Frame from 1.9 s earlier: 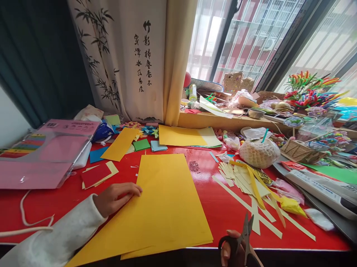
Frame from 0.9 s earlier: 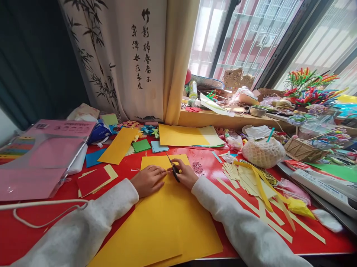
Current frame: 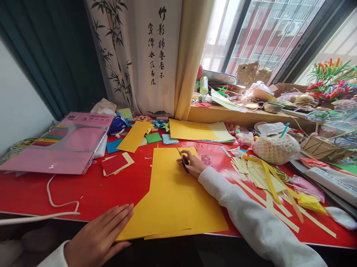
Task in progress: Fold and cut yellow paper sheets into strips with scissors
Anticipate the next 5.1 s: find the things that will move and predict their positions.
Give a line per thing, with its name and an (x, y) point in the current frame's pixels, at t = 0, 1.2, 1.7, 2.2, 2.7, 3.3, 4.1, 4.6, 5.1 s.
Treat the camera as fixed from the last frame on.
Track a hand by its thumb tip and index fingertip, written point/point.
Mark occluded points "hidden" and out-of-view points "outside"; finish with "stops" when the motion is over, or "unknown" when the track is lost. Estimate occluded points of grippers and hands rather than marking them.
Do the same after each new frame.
black-handled scissors: (184, 161) (180, 169) (186, 160) (199, 152) (205, 149) (210, 148) (195, 168) (211, 154) (212, 154)
creased yellow paper sheet: (165, 202) (160, 203) (174, 196) (170, 198) (178, 173) (182, 172) (167, 148) (172, 151) (174, 154)
right hand: (180, 163)/(180, 154) (177, 173)/(174, 161) (181, 162)/(178, 157) (192, 152)/(192, 145) (199, 149)/(201, 144) (205, 147)/(208, 143) (189, 169)/(185, 168) (202, 153)/(205, 149) (203, 153)/(205, 149)

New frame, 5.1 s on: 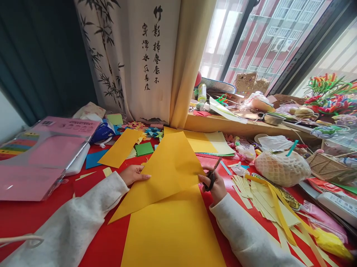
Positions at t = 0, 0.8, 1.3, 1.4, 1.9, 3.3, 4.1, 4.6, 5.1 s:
black-handled scissors: (211, 176) (193, 197) (193, 197) stops
creased yellow paper sheet: (165, 174) (156, 151) (161, 155) (161, 155) (161, 154) (161, 161) (163, 166) (164, 168) (165, 171)
left hand: (151, 176)/(156, 170) (142, 161)/(145, 155) (146, 164)/(149, 158) (147, 164)/(149, 158) (147, 165)/(149, 160) (148, 169)/(152, 161) (150, 171)/(155, 164) (151, 173)/(155, 166) (152, 176)/(158, 168)
right hand: (200, 174)/(203, 168) (182, 202)/(180, 195) (182, 199)/(179, 194) (182, 199)/(179, 193) (182, 198)/(180, 194) (181, 195)/(182, 200) (181, 194)/(184, 200) (181, 195)/(186, 201) (181, 193)/(192, 202)

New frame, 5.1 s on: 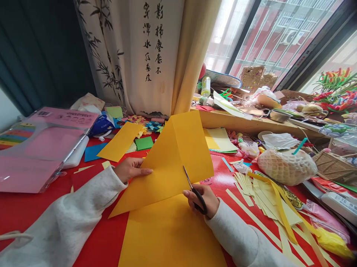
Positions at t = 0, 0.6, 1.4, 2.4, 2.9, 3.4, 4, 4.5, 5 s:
black-handled scissors: (194, 191) (194, 190) (193, 190) (195, 189) (195, 189) (195, 188) (231, 164) (221, 169) (215, 171)
creased yellow paper sheet: (165, 167) (165, 167) (166, 174) (168, 181) (168, 182) (169, 184) (168, 183) (167, 190) (164, 206)
left hand: (152, 171)/(158, 163) (152, 172)/(158, 164) (156, 176)/(162, 169) (158, 181)/(163, 175) (158, 182)/(163, 176) (159, 184)/(163, 181) (156, 181)/(163, 173) (157, 191)/(167, 180) (168, 183)/(172, 179)
right hand: (182, 190)/(193, 198) (183, 190)/(194, 199) (183, 189)/(194, 198) (185, 187)/(192, 196) (185, 189)/(192, 196) (184, 188)/(196, 197) (220, 159)/(218, 156) (208, 171)/(206, 161) (206, 170)/(207, 161)

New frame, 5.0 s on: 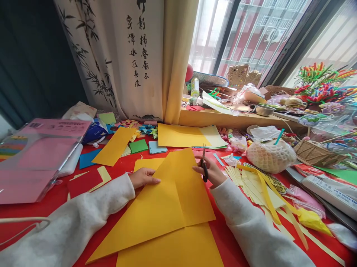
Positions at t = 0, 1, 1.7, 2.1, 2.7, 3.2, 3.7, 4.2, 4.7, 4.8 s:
black-handled scissors: (204, 166) (184, 187) stops
creased yellow paper sheet: (158, 202) (157, 200) (159, 203) (159, 203) (159, 204) (160, 206) (162, 208) (164, 210) (165, 216) (165, 216)
left hand: (161, 181)/(165, 177) (158, 176)/(163, 170) (159, 178)/(165, 172) (160, 177)/(165, 171) (160, 177)/(165, 171) (162, 179)/(166, 175) (163, 182)/(168, 178) (164, 185)/(170, 181) (166, 189)/(172, 183) (166, 189)/(172, 184)
right hand: (195, 166)/(196, 157) (176, 190)/(182, 198) (173, 188)/(177, 196) (173, 188)/(176, 195) (174, 190)/(176, 195) (173, 188)/(181, 195) (173, 187)/(178, 194) stops

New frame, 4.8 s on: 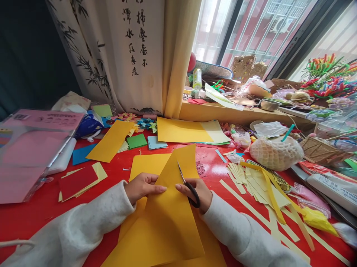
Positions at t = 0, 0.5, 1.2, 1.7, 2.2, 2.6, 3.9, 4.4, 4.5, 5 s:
black-handled scissors: (187, 185) (188, 185) (190, 182) (190, 180) (210, 157) (210, 164) (214, 164) stops
creased yellow paper sheet: (166, 219) (168, 221) (171, 223) (172, 221) (145, 208) (140, 197) (162, 171) (147, 182) (147, 182) (152, 181)
wide yellow paper strip: hidden hidden hidden (204, 199) (209, 221) stops
left hand: (166, 189)/(173, 183) (169, 192)/(176, 185) (171, 197)/(178, 191) (172, 199)/(180, 193) (153, 177)/(156, 169) (147, 163)/(149, 164) (138, 166)/(132, 142) (126, 177)/(131, 180) (124, 179)/(129, 182) (130, 173)/(133, 175)
right hand: (176, 186)/(179, 192) (177, 183)/(177, 190) (179, 180)/(183, 190) (180, 179)/(187, 189) (202, 161)/(209, 150) (214, 165)/(213, 161) (196, 165)/(192, 169) (193, 180)/(199, 175) (193, 185)/(200, 174) (192, 174)/(194, 161)

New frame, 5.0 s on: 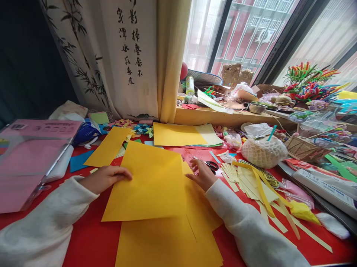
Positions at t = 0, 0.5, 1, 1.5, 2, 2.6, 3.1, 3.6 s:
creased yellow paper sheet: (150, 184) (163, 187) (170, 216) (169, 220) (162, 235) (165, 212) (166, 179) (162, 173)
left hand: (129, 176)/(132, 179) (127, 183)/(142, 173) (126, 227)/(154, 217) (132, 256)/(144, 220) outside/(147, 255) (137, 221)/(144, 214) (146, 176)/(143, 173) (144, 168)/(141, 166)
right hand: (188, 176)/(190, 163) (196, 166)/(190, 172) (190, 171)/(186, 178) (186, 220)/(174, 201) outside/(175, 265) (204, 215)/(204, 224) (191, 170)/(195, 175) (183, 163)/(187, 156)

